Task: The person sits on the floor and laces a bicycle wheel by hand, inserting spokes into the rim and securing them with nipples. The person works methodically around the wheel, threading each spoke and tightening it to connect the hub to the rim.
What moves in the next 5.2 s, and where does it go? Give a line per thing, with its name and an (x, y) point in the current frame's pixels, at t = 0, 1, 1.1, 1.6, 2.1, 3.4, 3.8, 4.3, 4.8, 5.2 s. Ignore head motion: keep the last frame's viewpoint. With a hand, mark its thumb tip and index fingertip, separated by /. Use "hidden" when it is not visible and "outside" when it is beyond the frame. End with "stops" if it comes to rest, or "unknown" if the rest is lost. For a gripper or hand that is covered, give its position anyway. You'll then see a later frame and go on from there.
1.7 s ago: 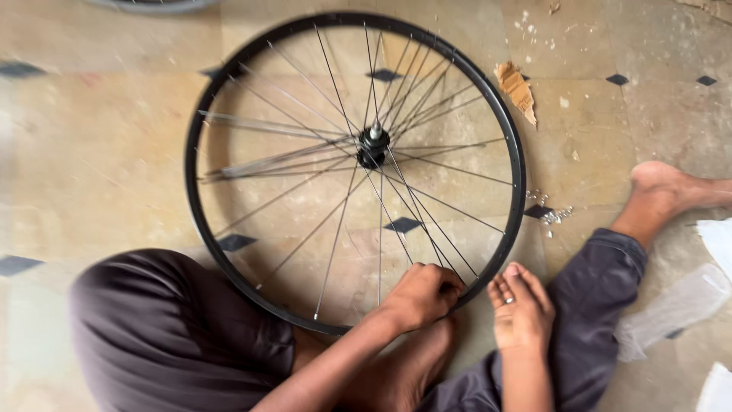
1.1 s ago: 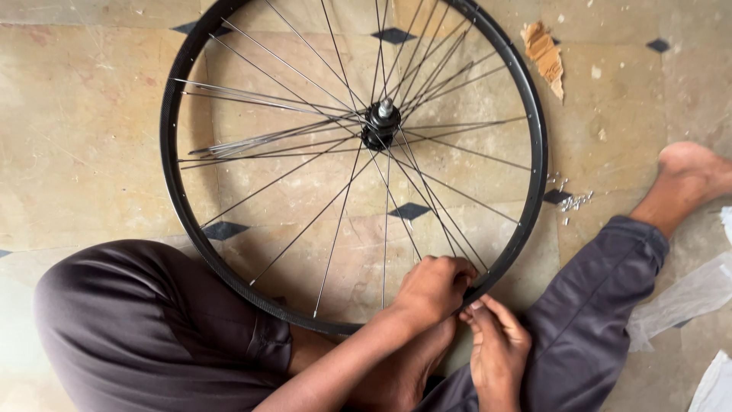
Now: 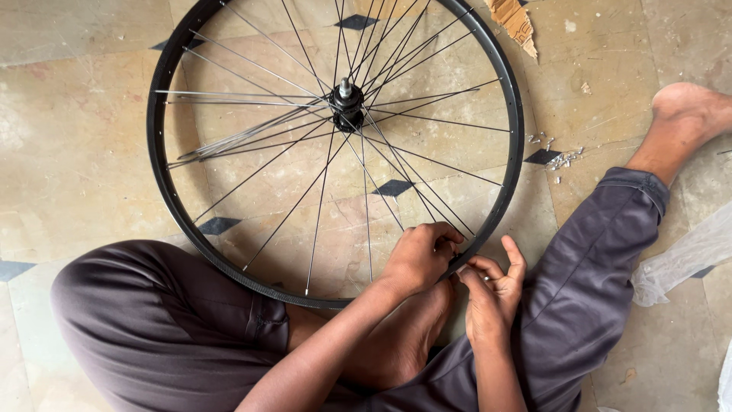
left hand: (447, 245)/(458, 239) (445, 251)/(442, 230) (444, 247)/(435, 227) (442, 252)/(443, 232) (449, 258)/(446, 233) (445, 246)/(438, 227) (445, 249)/(440, 228) (442, 244)/(442, 224) (441, 240)/(434, 221) (440, 251)/(441, 243)
right hand: (464, 270)/(504, 239) (447, 272)/(455, 258) (444, 270)/(449, 258) (446, 264)/(447, 254) (444, 269)/(457, 257) (442, 266)/(451, 252) (440, 265)/(449, 252) (439, 265)/(449, 251) (437, 264)/(447, 251) (539, 218)/(527, 209)

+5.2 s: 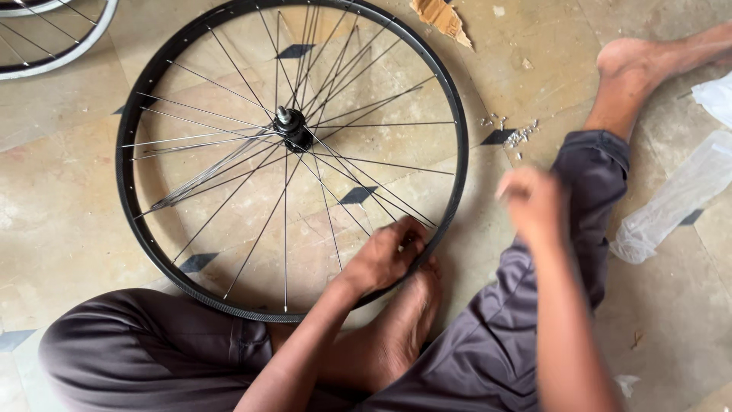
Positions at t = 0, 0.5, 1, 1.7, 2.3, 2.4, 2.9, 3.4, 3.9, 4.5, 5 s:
left hand: (422, 246)/(422, 239) (395, 262)/(385, 262) (382, 237)/(381, 224) (420, 225)/(430, 234) (415, 238)/(420, 237) (410, 245)/(415, 244) (402, 240)/(414, 224) (405, 248)/(417, 239) (390, 238)/(413, 227) (419, 243)/(416, 233) (417, 233)/(406, 222)
right hand: (515, 196)/(501, 189) (505, 158)/(506, 148) (447, 243)/(463, 220) (445, 243)/(462, 219) (435, 247)/(454, 209) (432, 253)/(456, 206) (427, 251)/(460, 196) (430, 251)/(463, 196) (430, 255)/(461, 197) stops

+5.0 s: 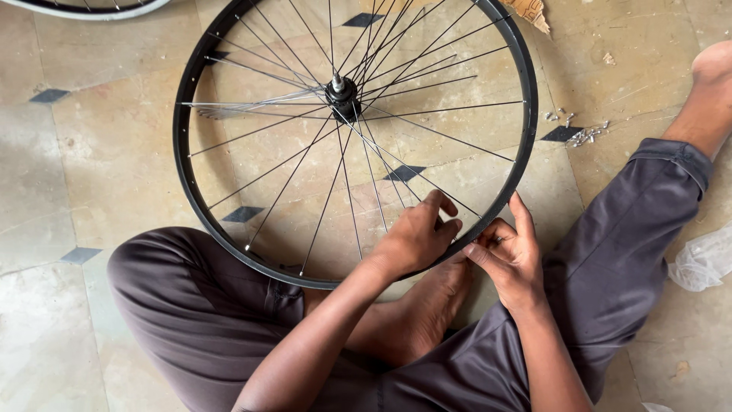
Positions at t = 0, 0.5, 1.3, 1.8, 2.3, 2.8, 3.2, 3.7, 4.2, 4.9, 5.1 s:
left hand: (455, 222)/(445, 210) (457, 233)/(450, 210) (459, 230)/(447, 205) (449, 216)/(433, 196) (452, 223)/(444, 203) (446, 236)/(437, 241) (423, 183)/(406, 161) (363, 121)/(361, 119) (378, 123)/(377, 113) (385, 122)/(378, 115) (387, 117)/(393, 123)
right hand: (470, 247)/(510, 190) (472, 246)/(511, 190) (471, 244)/(510, 190) (471, 243)/(509, 189) (472, 242)/(506, 189) (495, 222)/(502, 198) (469, 225)/(481, 211) stops

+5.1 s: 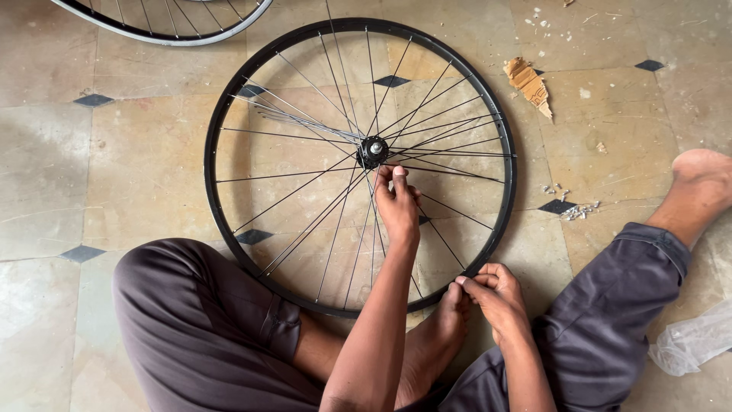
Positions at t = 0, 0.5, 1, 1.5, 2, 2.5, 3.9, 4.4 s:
left hand: (399, 166)/(403, 173) (394, 157)/(403, 177) (405, 152)/(402, 166) (410, 150)/(404, 167) (407, 155)/(403, 163) (407, 159)/(401, 153) (396, 139)/(400, 140) (405, 183)/(402, 188)

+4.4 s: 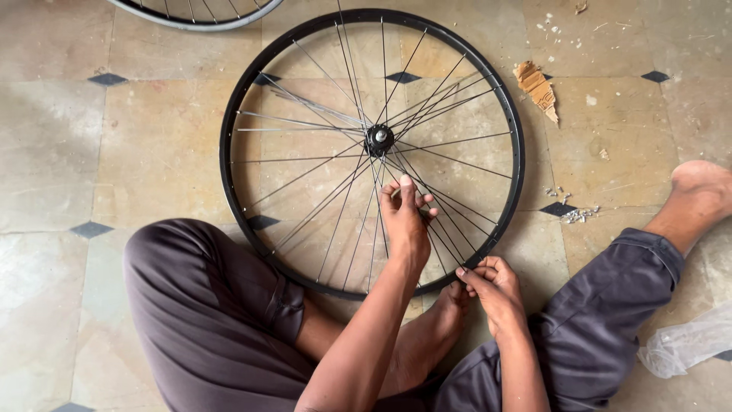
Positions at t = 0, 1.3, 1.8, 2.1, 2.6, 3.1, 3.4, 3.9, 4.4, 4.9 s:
black bicycle wheel: (373, 151) (381, 164) (374, 161) (366, 157) (372, 157) (373, 159) (379, 158) stops
left hand: (410, 179)/(406, 184) (428, 194)/(415, 194) (413, 200)/(426, 201) (434, 243)/(430, 242) (444, 288)/(454, 289) (454, 302)/(455, 297) (464, 278)/(460, 270) (443, 211)/(437, 198) (447, 227)/(443, 204) (452, 205)/(457, 209)
right hand: (459, 271)/(473, 266) (473, 295)/(483, 288) (498, 280)/(505, 277) (556, 227)/(575, 217) (580, 228)/(583, 223) (474, 318)/(490, 309) (477, 309)/(491, 298) (482, 303)/(495, 290) (505, 299)/(510, 287) (497, 295)/(501, 289)

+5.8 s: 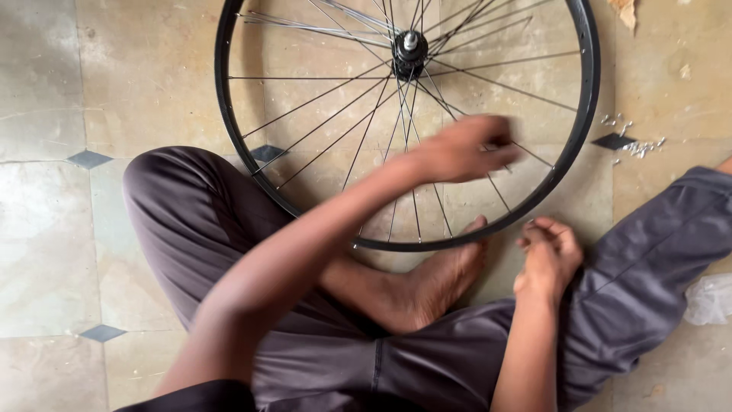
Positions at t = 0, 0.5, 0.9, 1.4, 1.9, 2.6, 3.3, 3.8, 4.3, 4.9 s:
black bicycle wheel: (407, 71) (415, 68) (446, 68) (444, 71) (446, 67) (451, 71) (463, 83) stops
small silver spoke nipple: hidden hidden hidden hidden (438, 247) (468, 259) (497, 271) stops
left hand: (515, 154)/(501, 151) (379, 226)/(368, 225) (443, 226)/(429, 231) (438, 227)/(438, 190) (443, 226)/(441, 198) (456, 222)/(458, 194) (494, 241)/(496, 210) (491, 240)/(488, 205) stops
right hand: (529, 226)/(539, 219) (442, 256)/(452, 234) (499, 246)/(520, 244) (438, 251)/(428, 248) (445, 259)/(442, 248) (462, 258)/(443, 262) (509, 271)/(510, 270) (496, 271)/(501, 263) (498, 267)/(500, 264) (503, 273)/(530, 269)

